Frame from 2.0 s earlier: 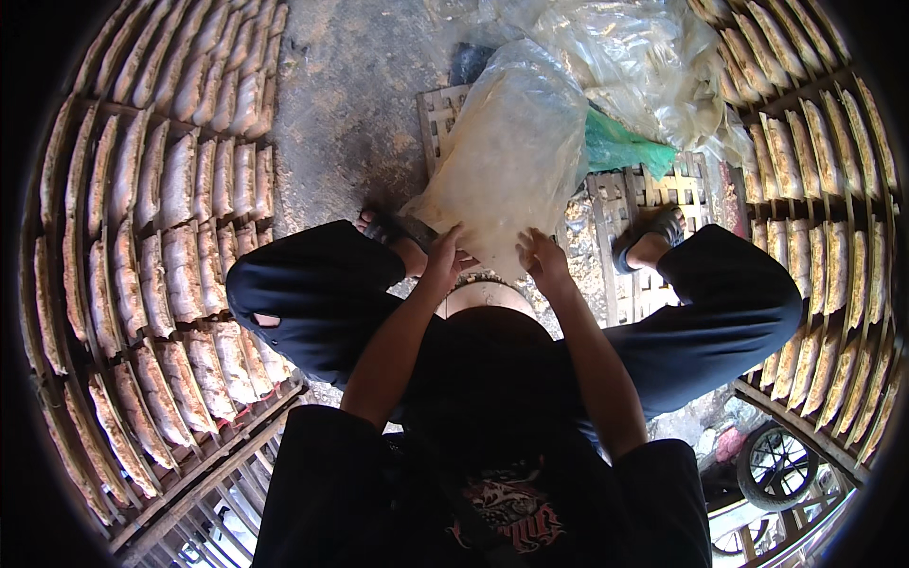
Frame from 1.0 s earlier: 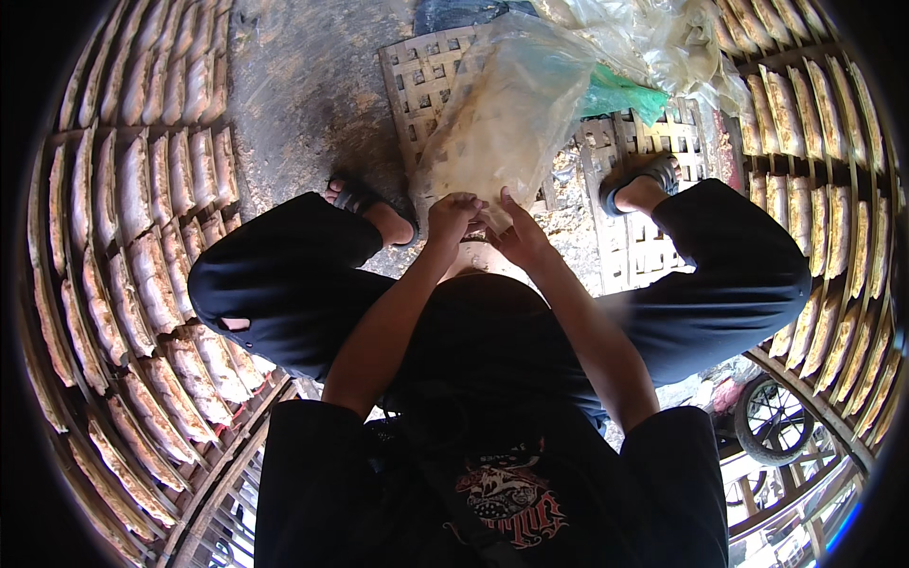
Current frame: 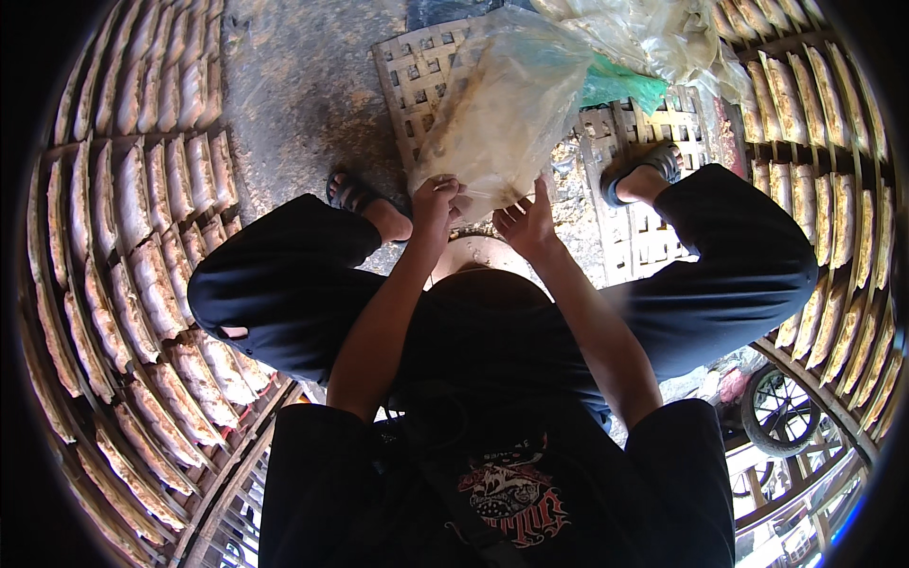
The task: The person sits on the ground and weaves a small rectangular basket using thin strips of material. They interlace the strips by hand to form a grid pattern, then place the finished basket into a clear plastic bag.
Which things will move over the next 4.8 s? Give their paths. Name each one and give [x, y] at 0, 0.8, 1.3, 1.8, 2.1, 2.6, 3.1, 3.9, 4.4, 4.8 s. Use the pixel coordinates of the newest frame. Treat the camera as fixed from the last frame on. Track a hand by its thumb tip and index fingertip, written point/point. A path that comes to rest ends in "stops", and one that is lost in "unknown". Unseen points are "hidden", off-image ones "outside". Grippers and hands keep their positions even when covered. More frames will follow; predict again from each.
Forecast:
translucent stained plastic sheet: [500, 114] [495, 114] [489, 113] [495, 115] [499, 114] [449, 135] [466, 139] [468, 112] [482, 99] [482, 106]
left hand: [454, 183]/[455, 178] [426, 159]/[427, 156] [432, 161]/[434, 158] [432, 161]/[432, 155] [429, 162]/[431, 157] [343, 144]/[350, 139] [357, 159]/[366, 156] [268, 154]/[271, 142] [351, 170]/[359, 166] [387, 166]/[395, 169]
right hand: [536, 179]/[506, 185] [502, 162]/[466, 175] [476, 173]/[454, 182] [485, 156]/[452, 163] [479, 151]/[454, 155] [548, 124]/[514, 130] [481, 135]/[471, 142] [610, 90]/[578, 78] [484, 108]/[462, 132] [429, 116]/[423, 118]

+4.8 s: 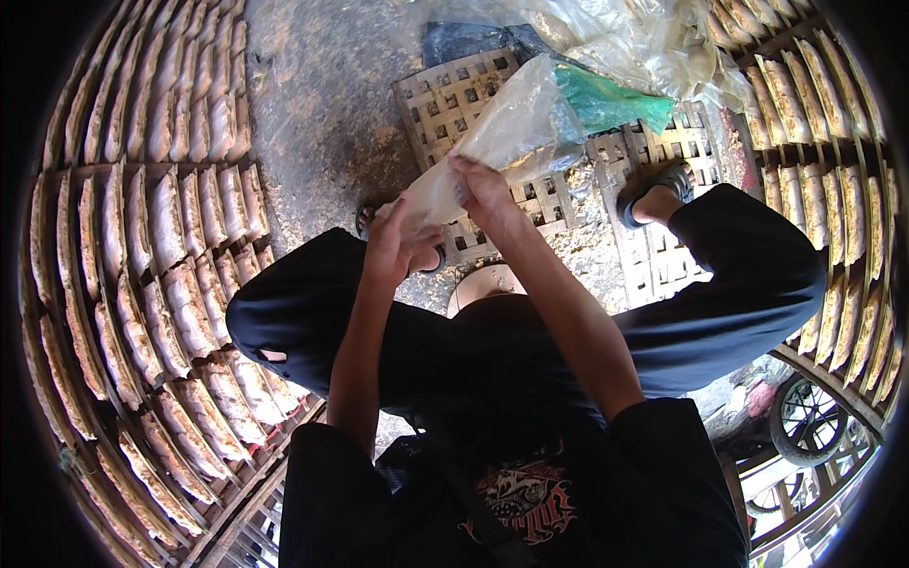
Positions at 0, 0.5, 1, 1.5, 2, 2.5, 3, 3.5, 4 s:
translucent stained plastic sheet: [497, 139] [474, 162] [439, 83] [462, 100] [424, 138] [461, 164] [497, 175] stops
left hand: [412, 199]/[419, 202] [406, 208]/[404, 200] [293, 90]/[287, 65] [390, 198]/[386, 195] [433, 223]/[426, 234] [433, 255]/[428, 260] [372, 205]/[374, 207] [506, 170]/[501, 177] [505, 192]/[509, 192]
right hand: [448, 151]/[443, 153] [532, 105]/[539, 116] [571, 0]/[565, 8] [559, 115]/[538, 130] [442, 171]/[439, 179] [504, 147]/[500, 151] [608, 150]/[596, 150] [581, 181]/[576, 184] [530, 198]/[519, 203]

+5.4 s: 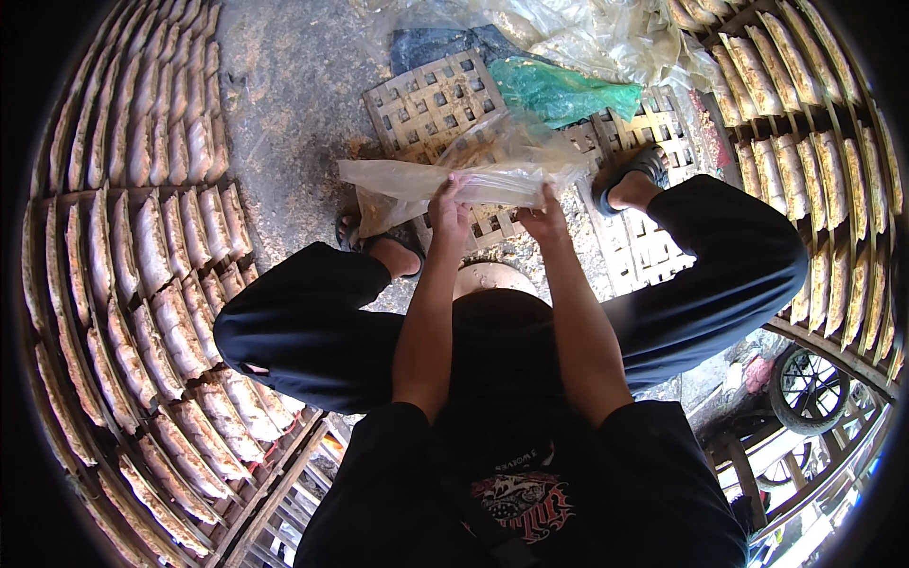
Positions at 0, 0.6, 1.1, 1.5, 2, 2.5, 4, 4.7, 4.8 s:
translucent stained plastic sheet: [472, 173] [470, 174] [469, 171] [483, 124] [486, 144] [460, 67] [480, 152] [459, 156] [458, 154]
left hand: [450, 174]/[458, 173] [438, 180]/[449, 179] [392, 205]/[392, 209] [372, 33]/[393, 57] [448, 72]/[439, 59] [271, 40]/[290, 47] [449, 223]/[435, 205] [421, 186]/[417, 190] [422, 185]/[417, 189]
right hand: [547, 181]/[536, 182] [572, 191]/[549, 187] [540, 112]/[536, 111] [511, 164]/[478, 163] [539, 188]/[518, 193] [588, 21]/[556, 1] [491, 187]/[469, 194] [520, 186]/[500, 187] [500, 184]/[478, 189]

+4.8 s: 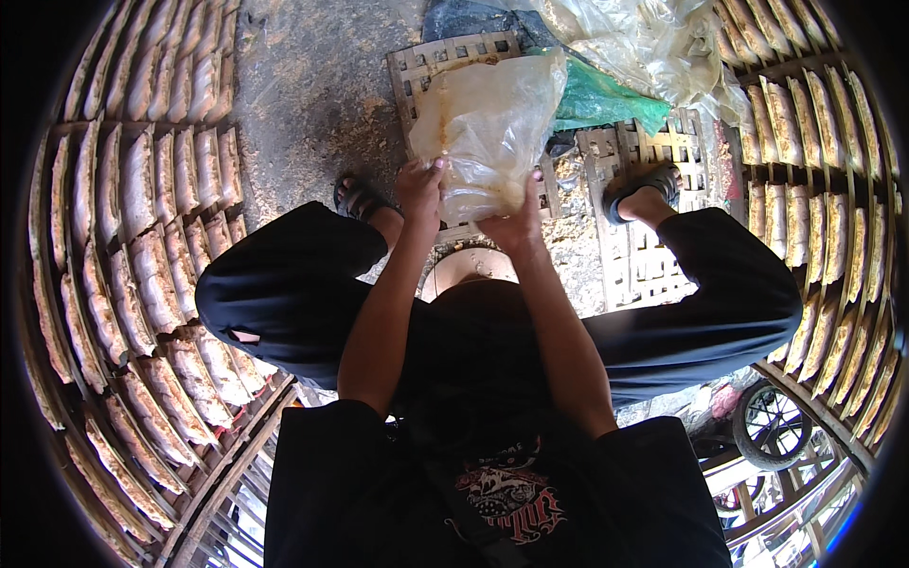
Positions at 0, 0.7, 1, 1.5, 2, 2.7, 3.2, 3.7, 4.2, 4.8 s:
translucent stained plastic sheet: [486, 135] [485, 135] [472, 134] [496, 136] [495, 123] [505, 177] [501, 155] [514, 134] [607, 139] [700, 143]
left hand: [442, 159]/[436, 162] [420, 146]/[413, 145] [391, 145]/[387, 150] [471, 202]/[463, 190] [477, 191]/[483, 186] [405, 116]/[401, 117] [453, 55]/[459, 51] [491, 57]/[496, 54] [647, 47]/[646, 42] [766, 63]/[772, 56]
right hand: [522, 174]/[498, 174] [498, 182]/[485, 182] [561, 215]/[544, 213] [560, 158]/[542, 167] [485, 171]/[491, 167] [604, 249]/[593, 236] [594, 214]/[596, 184] [566, 102]/outside [651, 108]/[670, 53] [774, 87]/[778, 74]

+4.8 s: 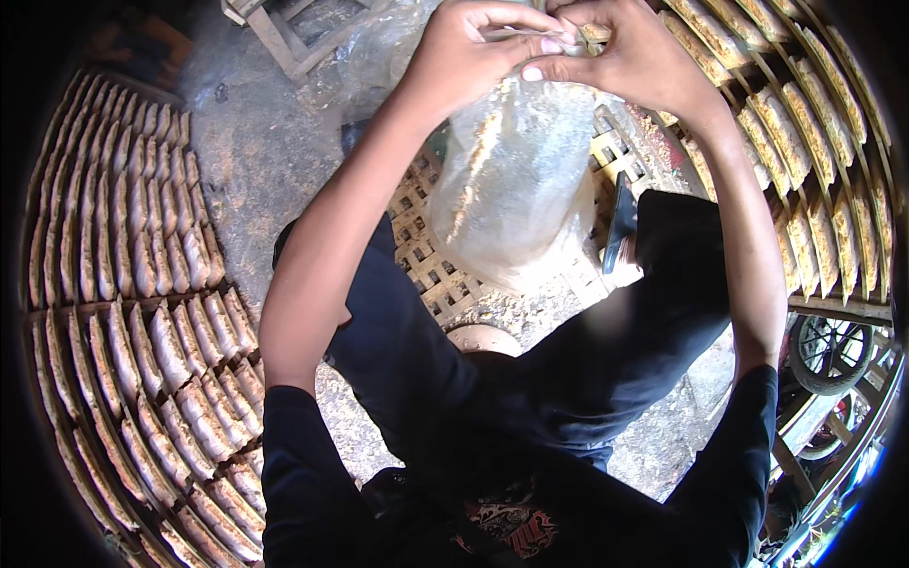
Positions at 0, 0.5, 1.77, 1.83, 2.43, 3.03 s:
translucent stained plastic sheet: [511, 177] [570, 131] [560, 119] [559, 119] [538, 112] [544, 106]
left hand: [538, 48]/[546, 33] [532, 21]/[547, 7] [534, 36]/[546, 24] [534, 38]/[546, 26] [473, 8]/outside [471, 14]/[474, 1]
right hand: [534, 74]/[543, 52] [571, 75]/[582, 44] [625, 107]/[632, 61] [610, 93]/[614, 52] [653, 114]/[664, 92] [669, 112]/[676, 100]

